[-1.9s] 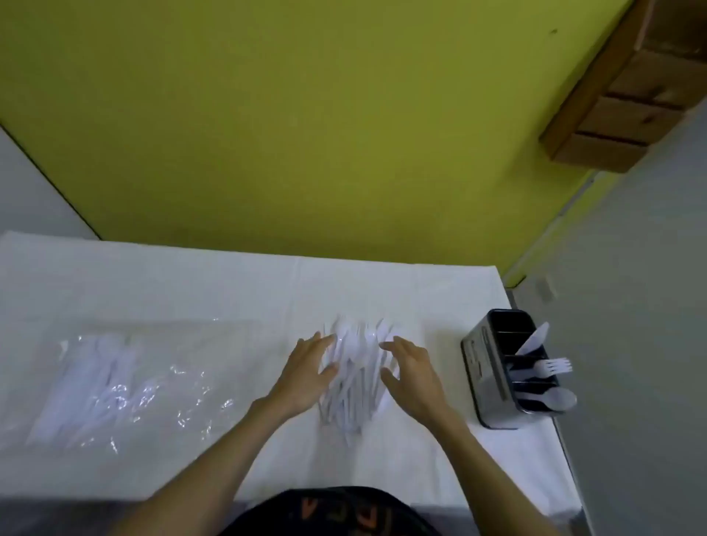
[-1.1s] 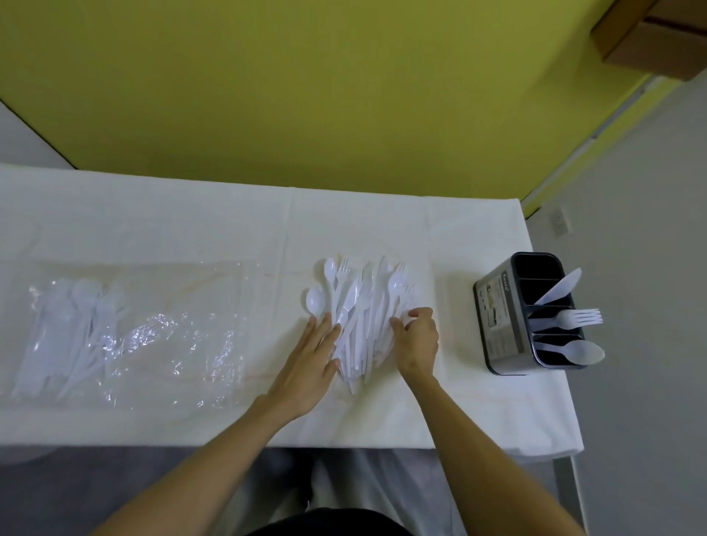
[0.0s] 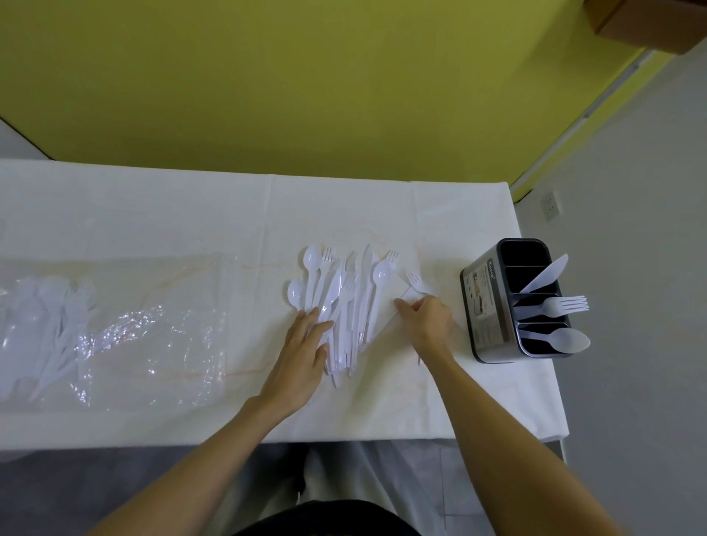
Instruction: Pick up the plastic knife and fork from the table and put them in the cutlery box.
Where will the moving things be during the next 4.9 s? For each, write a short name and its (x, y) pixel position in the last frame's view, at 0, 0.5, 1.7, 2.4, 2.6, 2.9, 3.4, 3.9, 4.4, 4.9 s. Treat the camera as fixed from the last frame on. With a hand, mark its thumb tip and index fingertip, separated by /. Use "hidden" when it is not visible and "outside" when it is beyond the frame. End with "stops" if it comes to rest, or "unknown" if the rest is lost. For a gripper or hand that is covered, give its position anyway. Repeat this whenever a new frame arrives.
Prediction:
white plastic fork: (425, 293) (438, 301) stops
white plastic spoon: (377, 292) (375, 292) (421, 302) stops
bunch of white plastic knives: hidden hidden (326, 307) (337, 294) (328, 299) (321, 296) (321, 296) (322, 298) (318, 302) (331, 296)
white plastic knife: hidden hidden (371, 297) (359, 306) (347, 302) hidden hidden hidden hidden hidden
left hand: (323, 342)/(332, 320) (358, 320)/(360, 315) (324, 335)/(327, 334) (331, 320)/(335, 317) (333, 327)/(341, 320) (312, 333)/(323, 325) (316, 323)/(322, 331) (327, 325)/(331, 316) (324, 329)/(327, 320) (335, 321)/(341, 314)
right hand: (403, 299)/(410, 322) (375, 276)/(379, 297) (375, 294)/(380, 307) (359, 299)/(366, 297) (356, 284)/(365, 297) (368, 310)/(384, 307) (387, 304)/(386, 302) (386, 306)/(385, 312) (360, 309)/(372, 321) (362, 300)/(370, 299)

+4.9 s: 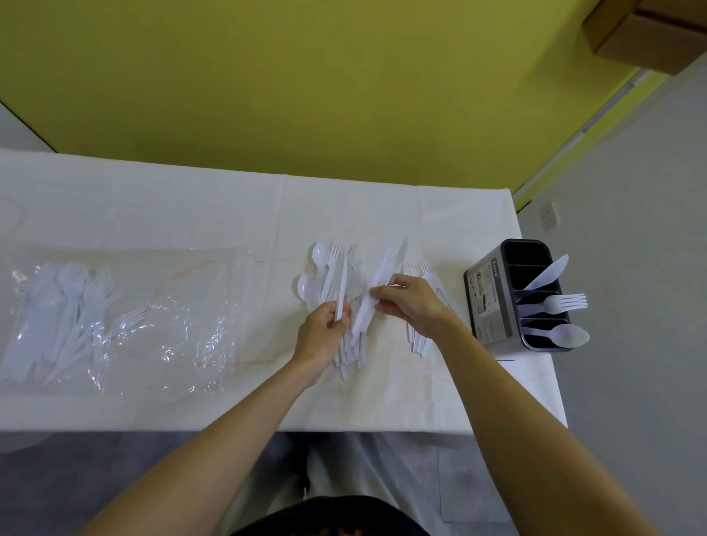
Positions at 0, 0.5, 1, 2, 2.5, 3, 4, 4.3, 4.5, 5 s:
bunch of white plastic knives: (341, 290) (324, 289) (320, 286) (313, 285) (300, 288) (283, 289) (281, 293) (304, 271) (345, 254) (505, 200)
white plastic fork: hidden hidden hidden (357, 300) (383, 302) (388, 307) stops
pair of white plastic knives: hidden hidden hidden hidden hidden (326, 307) (333, 302) (364, 294) (410, 272) (583, 261)
left hand: (344, 314)/(350, 307) (322, 324)/(326, 313) (323, 316)/(327, 318) (314, 319)/(313, 313) (303, 317)/(306, 316) (287, 318)/(290, 322) (283, 326)/(287, 323) (302, 307)/(311, 303) (348, 290)/(356, 282) (522, 232)/(531, 227)
right hand: (371, 294)/(378, 294) (364, 310)/(377, 312) (368, 313)/(379, 320) (349, 285)/(365, 303) (382, 301)/(387, 314) (320, 290)/(344, 305) (336, 294)/(347, 300) (363, 286)/(369, 295) (412, 265)/(411, 271) (586, 262)/(585, 268)

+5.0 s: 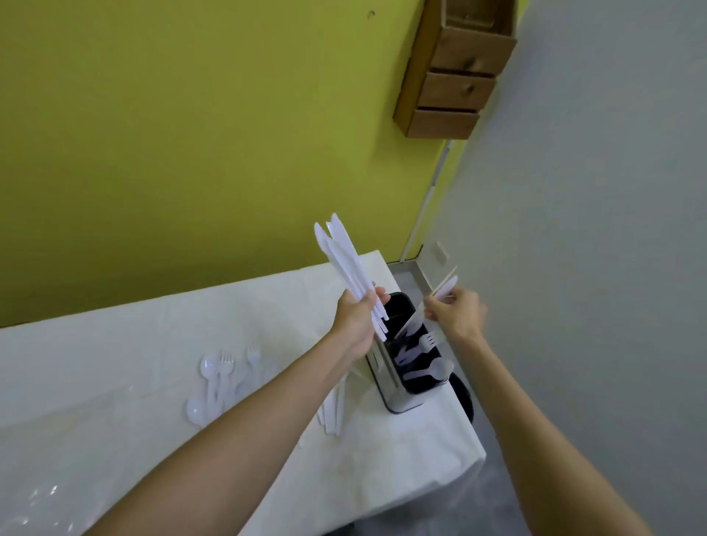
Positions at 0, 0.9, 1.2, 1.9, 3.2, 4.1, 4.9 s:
bunch of white plastic knives: (351, 271) (396, 299) (400, 316) (406, 318) stops
pair of white plastic knives: (429, 302) (421, 304) (412, 310) hidden hidden hidden hidden
left hand: (371, 294)/(376, 288) (393, 319)/(383, 318) (393, 325)/(389, 318) (255, 382)/(263, 356) (215, 443)/(234, 419) (194, 460)/(214, 431) (195, 460)/(217, 432)
right hand: (431, 301)/(432, 307) (419, 308)/(426, 306) (421, 317)/(423, 298) (335, 363)/(316, 354) (267, 392)/(279, 392) (274, 412)/(277, 421) (251, 417)/(274, 413)

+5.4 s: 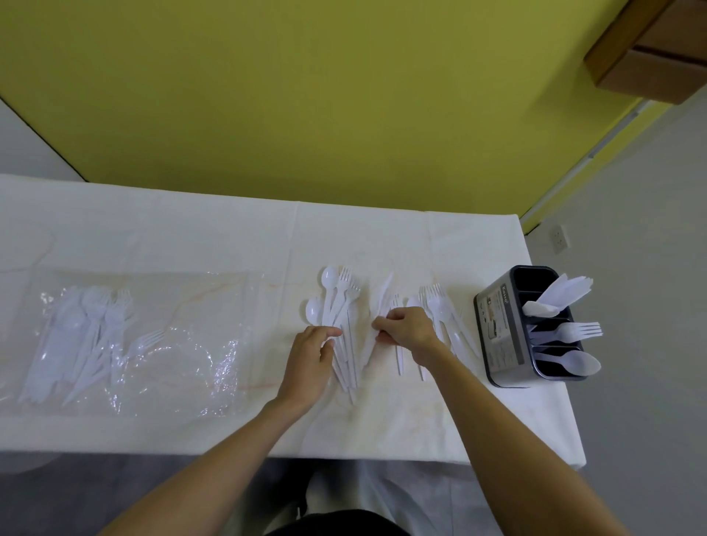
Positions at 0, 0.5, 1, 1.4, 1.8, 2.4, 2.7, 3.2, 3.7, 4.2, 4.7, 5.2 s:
bunch of white plastic knives: (377, 320) (345, 309) (302, 306) (313, 304) (313, 303) (289, 307) (285, 309) (288, 308) (271, 315) (276, 313) (278, 317) (274, 319)
white plastic knife: hidden hidden (361, 341) (377, 341) (379, 318) hidden hidden hidden hidden hidden hidden hidden
few white plastic forks: (341, 298) (341, 298) (341, 298) (341, 298) (341, 298) (341, 298) (336, 297) (361, 311) (326, 308) stops
white plastic spoon: (328, 290) (328, 290) (328, 290) (328, 290) (328, 290) (328, 290) (328, 290) (328, 290) (335, 286) (372, 300) stops
white plastic spoon: (314, 315) (314, 315) (314, 315) (314, 315) (314, 315) (314, 315) (314, 315) (314, 315) (314, 315) (314, 315) (363, 312) (364, 308)
left hand: (329, 340)/(342, 330) (330, 335)/(342, 341) (303, 341)/(314, 332) (312, 334)/(319, 337) (314, 336)/(320, 338) (290, 340)/(295, 343) (287, 337)/(289, 346) (289, 335)/(295, 341) (278, 343)/(283, 350) (283, 346)/(287, 347) (284, 351)/(289, 353) (281, 354)/(286, 354)
right hand: (377, 326)/(385, 332) (371, 307)/(379, 320) (350, 336)/(370, 340) (371, 339)/(384, 338) (372, 332)/(381, 330) (352, 301)/(360, 316) (329, 292)/(352, 298) (377, 312)/(386, 313) (342, 309)/(346, 314) (338, 318)/(350, 321) (369, 324)/(378, 332) (341, 329)/(354, 341)

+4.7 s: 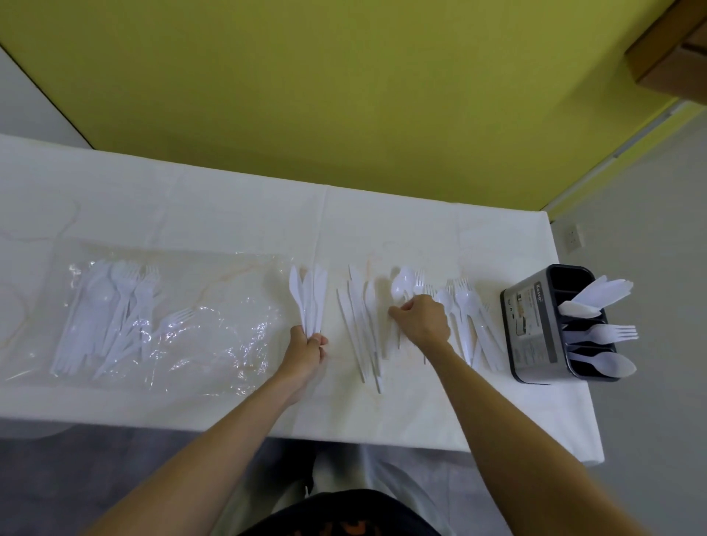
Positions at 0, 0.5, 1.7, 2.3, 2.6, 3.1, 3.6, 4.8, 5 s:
bunch of white plastic knives: (308, 302) (304, 303) (319, 306) (311, 307) (316, 306) (323, 307) (326, 309) (307, 304) (298, 304)
handful of white plastic knives: (363, 328) (363, 328) (364, 330) (364, 332) (364, 331) (377, 341) (368, 341) (364, 337) (355, 335)
left hand: (312, 336)/(318, 339) (310, 339)/(314, 340) (326, 340)/(325, 334) (319, 340)/(318, 336) (323, 338)/(322, 332) (328, 343)/(327, 338) (330, 345)/(328, 339) (318, 336)/(313, 336) (309, 338)/(305, 334)
right hand: (398, 314)/(409, 323) (369, 317)/(383, 330) (391, 336)/(398, 340) (360, 316)/(379, 316) (366, 325)/(377, 328) (375, 354)/(390, 350) (368, 346)/(380, 340) (364, 334)/(372, 333) (340, 338)/(364, 334)

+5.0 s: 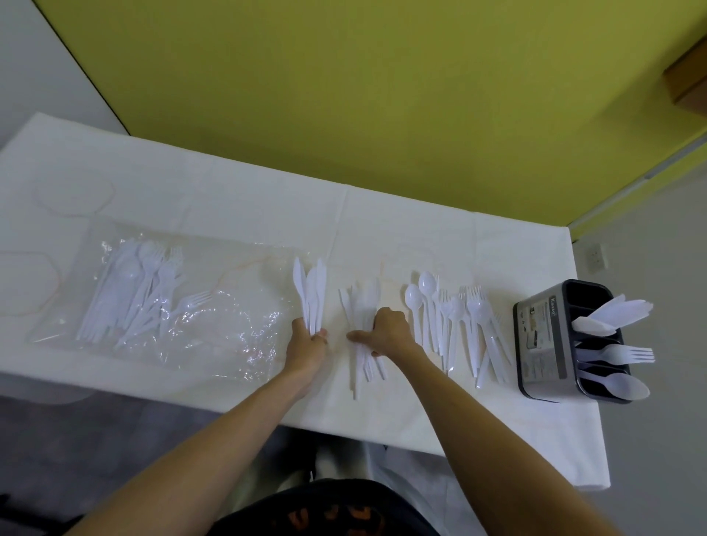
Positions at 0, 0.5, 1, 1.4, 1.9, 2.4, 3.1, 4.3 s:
bunch of white plastic knives: (310, 297) (310, 297) (345, 270) (442, 239) (566, 242) (586, 282) (583, 298) (585, 312)
handful of white plastic knives: (363, 333) (363, 329) (427, 300) outside (668, 319) (651, 301) (639, 315) (605, 317)
left hand: (319, 332)/(315, 328) (318, 331)/(315, 327) (345, 307)/(352, 305) (448, 279)/(458, 278) (595, 283)/(598, 283) (595, 308)/(593, 307) (597, 313)/(584, 311) (581, 311)/(588, 302)
right hand: (349, 334)/(372, 333) (355, 338)/(368, 334) (418, 303)/(421, 300) (692, 277)/(693, 282) (648, 322)/(647, 337) (626, 314)/(635, 328) (654, 321)/(656, 335) (656, 315)/(653, 288)

